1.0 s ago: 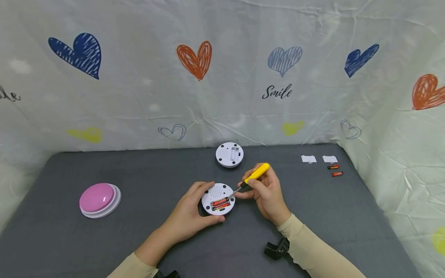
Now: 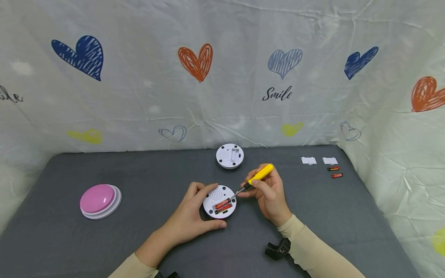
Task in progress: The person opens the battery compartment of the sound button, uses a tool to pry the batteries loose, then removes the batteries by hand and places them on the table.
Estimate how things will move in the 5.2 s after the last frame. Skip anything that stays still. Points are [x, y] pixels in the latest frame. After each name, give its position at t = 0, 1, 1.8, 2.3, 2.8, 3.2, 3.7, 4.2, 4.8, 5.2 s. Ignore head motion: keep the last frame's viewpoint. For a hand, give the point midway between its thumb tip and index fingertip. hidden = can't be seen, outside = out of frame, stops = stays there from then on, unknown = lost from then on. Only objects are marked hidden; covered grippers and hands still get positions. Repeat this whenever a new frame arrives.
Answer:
yellow-handled screwdriver: [255, 178] [255, 179] [253, 182] [249, 187] [247, 188] [247, 186] [250, 182] [253, 180] [265, 172] [272, 158]
red and black battery: [224, 208] [227, 204] [224, 196] stops
left hand: [209, 202] [201, 191] [205, 193] [209, 201] stops
right hand: [240, 175] [240, 175] [237, 179] [232, 186] [229, 188] [229, 186] [234, 181] [237, 178] [247, 165] [259, 151]

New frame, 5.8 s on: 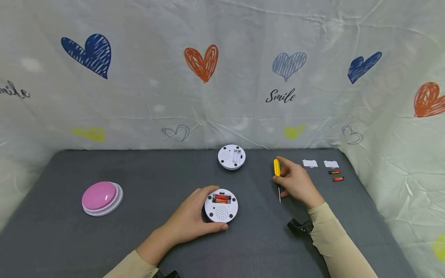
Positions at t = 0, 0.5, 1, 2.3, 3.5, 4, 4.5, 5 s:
red and black battery: [222, 197] [222, 197] [222, 195] [227, 200] [229, 204] [261, 170] hidden hidden
right hand: [260, 166] [260, 169] [243, 176] [211, 209] [215, 213] [242, 178] [273, 165] [290, 165]

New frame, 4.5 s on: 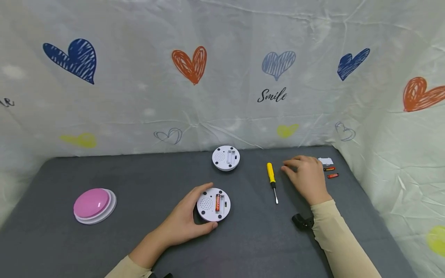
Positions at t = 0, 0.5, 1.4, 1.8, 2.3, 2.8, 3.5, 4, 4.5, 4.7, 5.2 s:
red and black battery: [218, 203] [217, 204] [217, 204] [219, 208] [220, 209] [222, 208] [224, 207] [225, 204] [226, 202] [238, 184] [280, 165]
right hand: [268, 165] [285, 164] [280, 155] [227, 182] [205, 209] [206, 207] [208, 204] [209, 202] [210, 199] [220, 189] [260, 169]

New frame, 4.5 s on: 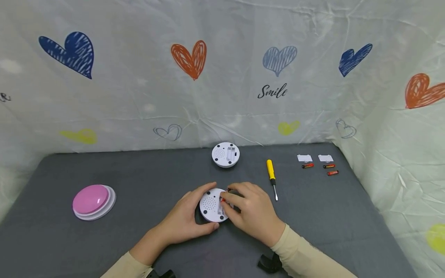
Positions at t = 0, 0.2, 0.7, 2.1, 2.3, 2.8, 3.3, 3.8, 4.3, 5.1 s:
white round sound button: [216, 205] [217, 205] [217, 205] [216, 205] [217, 205] [217, 206] [219, 207] [220, 207] [224, 191] [223, 183]
red and black battery: [225, 198] [237, 181] [280, 163] hidden hidden hidden [310, 173] stops
left hand: [205, 201] [205, 201] [205, 201] [205, 200] [205, 201] [205, 201] [208, 204] [208, 203] [205, 188] [203, 180]
right hand: [210, 196] [219, 186] [260, 166] [291, 168] [291, 167] [271, 166] [211, 210] [210, 212] [214, 197] [212, 189]

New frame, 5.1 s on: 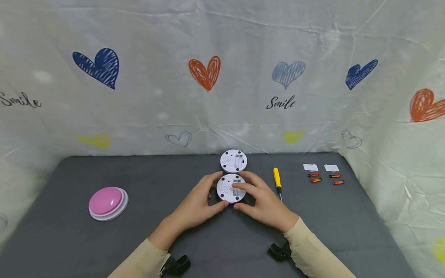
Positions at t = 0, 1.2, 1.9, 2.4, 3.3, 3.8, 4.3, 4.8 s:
pink sound button with white base: [108, 203] [103, 205] [122, 206] [169, 216] [231, 234] [229, 232] [231, 230] [232, 229]
left hand: [212, 185] [95, 196] [115, 198] [163, 207] [223, 226] [220, 230] [219, 224] [216, 222]
right hand: [220, 194] [90, 206] [110, 205] [156, 215] [218, 231] [219, 232] [221, 237] [224, 229]

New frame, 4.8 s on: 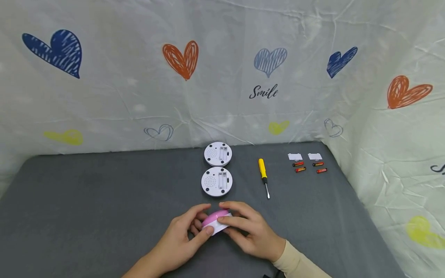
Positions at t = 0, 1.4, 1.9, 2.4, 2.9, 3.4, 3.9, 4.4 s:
right hand: [209, 222] [208, 219] [208, 222] [204, 222] [205, 226] [206, 225] [204, 226] [202, 230]

